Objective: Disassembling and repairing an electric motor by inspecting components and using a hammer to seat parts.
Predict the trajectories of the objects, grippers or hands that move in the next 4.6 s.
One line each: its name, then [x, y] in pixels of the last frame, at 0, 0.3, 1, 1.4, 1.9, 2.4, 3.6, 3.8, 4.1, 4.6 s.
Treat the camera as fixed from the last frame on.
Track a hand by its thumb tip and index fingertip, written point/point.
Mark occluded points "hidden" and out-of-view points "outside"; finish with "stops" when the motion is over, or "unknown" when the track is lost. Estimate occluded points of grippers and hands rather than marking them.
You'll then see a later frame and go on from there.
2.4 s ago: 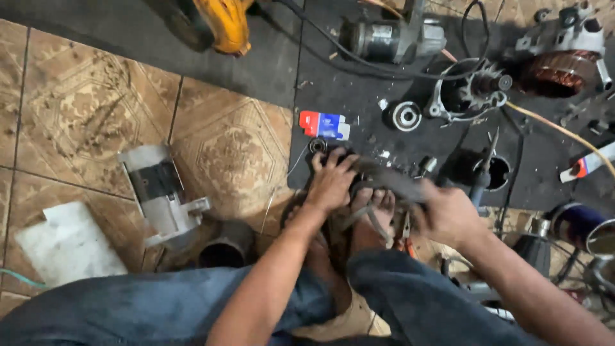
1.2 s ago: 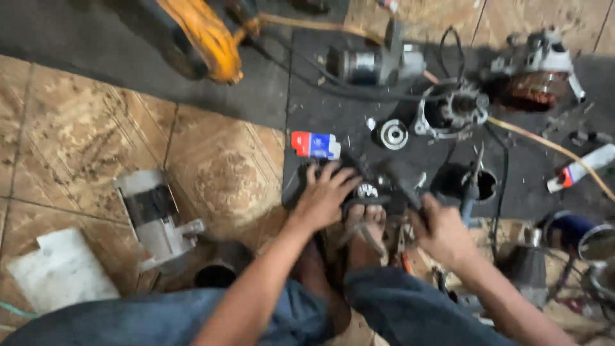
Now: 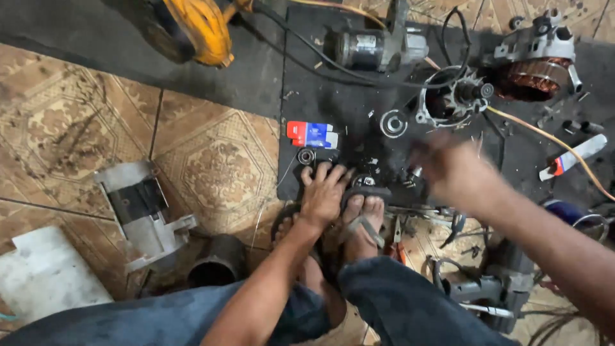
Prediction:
claw hammer with black handle: [415, 154] [421, 165] [415, 169] [407, 187] [425, 167] [449, 137] [413, 193] [426, 162] [405, 187] [419, 188]
left hand: [348, 193]/[353, 173] [355, 203]/[351, 175] [349, 193]/[350, 173] [351, 200]/[349, 180] [347, 199]/[351, 178] [347, 206]/[350, 181] [343, 199]/[350, 177] [338, 203]/[350, 182] [350, 201]/[352, 176] [349, 198]/[349, 176]
right hand: [431, 155]/[435, 118] [418, 163]/[416, 150] [412, 193]/[405, 174] [413, 187]/[414, 175] [425, 183]/[423, 158] [440, 177]/[440, 175] [431, 203]/[428, 190] [428, 194]/[433, 176] [425, 197]/[424, 185] [427, 188]/[428, 173]

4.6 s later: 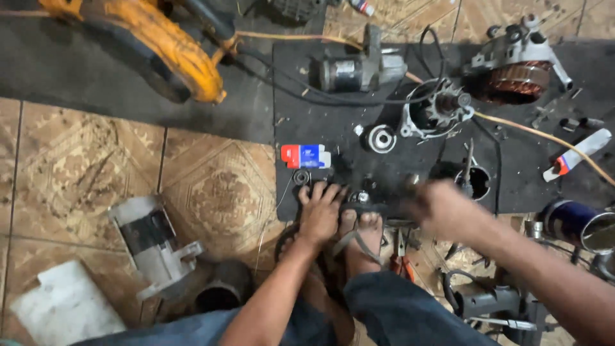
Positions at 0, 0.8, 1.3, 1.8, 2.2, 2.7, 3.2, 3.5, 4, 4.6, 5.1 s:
claw hammer with black handle: [404, 197] [382, 211] [379, 213] [385, 223] [396, 201] [400, 195] [413, 213] [383, 211] [421, 192] [388, 208] [389, 216]
right hand: [411, 196]/[410, 181] [385, 240]/[388, 230] [395, 231]/[401, 214] [389, 236]/[400, 235] [385, 237]/[394, 230] [392, 235]/[390, 219] [409, 237]/[415, 239] [393, 229]/[395, 229] [406, 229]/[412, 222] [398, 237]/[403, 233] [402, 233]/[405, 219]

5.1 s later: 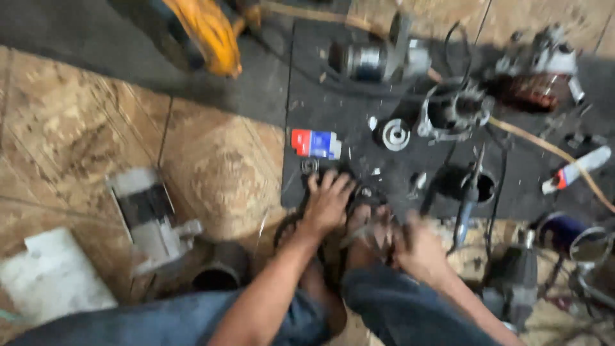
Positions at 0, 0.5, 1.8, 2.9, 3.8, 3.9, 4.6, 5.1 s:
claw hammer with black handle: [399, 210] [404, 203] [393, 202] [421, 203] [417, 186] [408, 191] [418, 191] [410, 198]
left hand: [347, 203]/[355, 182] [341, 210]/[356, 182] [346, 191]/[356, 173] [348, 198]/[361, 179] [343, 192]/[351, 174] [362, 205]/[358, 180] [346, 204]/[351, 192] [345, 203]/[349, 192]
right hand: [410, 227]/[414, 214] [403, 221]/[408, 225] [401, 225]/[407, 223] [419, 230]/[420, 234] [402, 219]/[406, 218] [413, 217]/[415, 212] [411, 223]/[413, 216] [407, 228]/[410, 223]

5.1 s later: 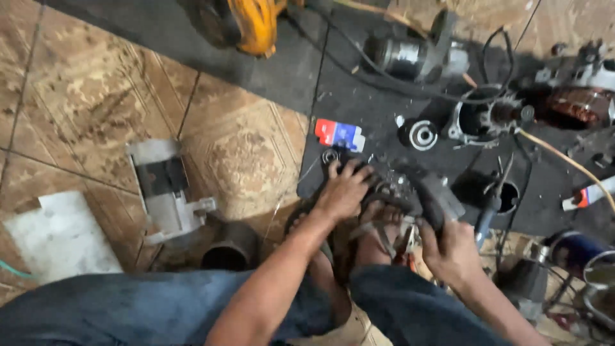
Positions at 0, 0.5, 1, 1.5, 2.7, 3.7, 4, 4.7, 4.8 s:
claw hammer with black handle: [432, 204] [428, 206] [424, 199] [441, 211] [414, 208] [417, 211] [429, 212] [443, 202] [405, 212]
left hand: [360, 201]/[366, 191] [375, 210]/[373, 188] [355, 203]/[366, 190] [371, 200]/[385, 179] [362, 195]/[371, 179] [359, 195]/[379, 172] [366, 206]/[384, 183] [359, 204]/[372, 184] [365, 199]/[371, 182]
right hand: [425, 234]/[428, 229] [426, 236]/[424, 213] [422, 236]/[427, 228] [434, 240]/[436, 239] [404, 236]/[407, 235] [411, 242]/[412, 236] [418, 241]/[421, 237] [426, 232]/[426, 237] [416, 232]/[421, 219]

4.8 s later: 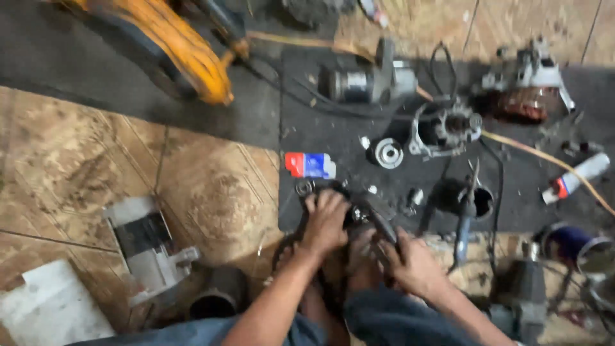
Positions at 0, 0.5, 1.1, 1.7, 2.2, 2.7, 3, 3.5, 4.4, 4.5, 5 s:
claw hammer with black handle: [382, 225] [382, 218] [384, 215] [397, 217] [383, 211] [398, 205] [379, 211] [421, 203] [395, 207] [392, 209] [414, 208]
black motor part with shiny metal end: [352, 210] [349, 211] [347, 206] [352, 206] [350, 203] [358, 199] [353, 208] [355, 205] stops
left hand: [343, 218]/[346, 202] [344, 230]/[351, 199] [347, 218]/[344, 199] [338, 220]/[348, 194] [336, 214]/[344, 204] [335, 224]/[347, 201] [336, 223]/[345, 203] [334, 222]/[353, 187] [339, 219]/[350, 190] [346, 215]/[349, 189] [341, 219]/[366, 191]
right hand: [395, 244]/[399, 229] [392, 241]/[400, 238] [388, 241]/[400, 238] [397, 242]/[398, 230] [392, 244]/[399, 230] [402, 230]/[414, 231] [397, 239]/[408, 229] [413, 229]/[422, 226] [409, 231]/[413, 216] [396, 236]/[404, 229] [414, 239]/[420, 233]

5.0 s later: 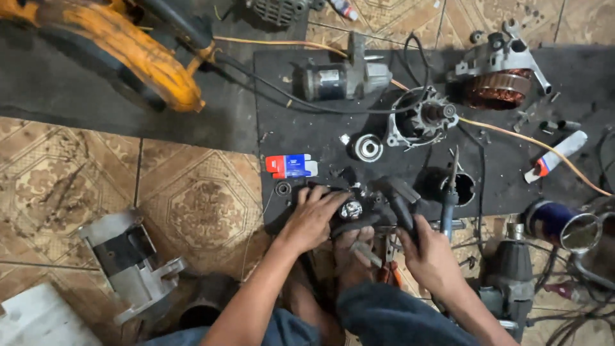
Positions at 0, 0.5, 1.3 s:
claw hammer with black handle: [402, 208] [418, 202] [409, 216]
black motor part with shiny metal end: [345, 208] [342, 200] [333, 188]
left hand: [329, 223]/[352, 194] [333, 215]/[341, 194] [317, 207]/[329, 181]

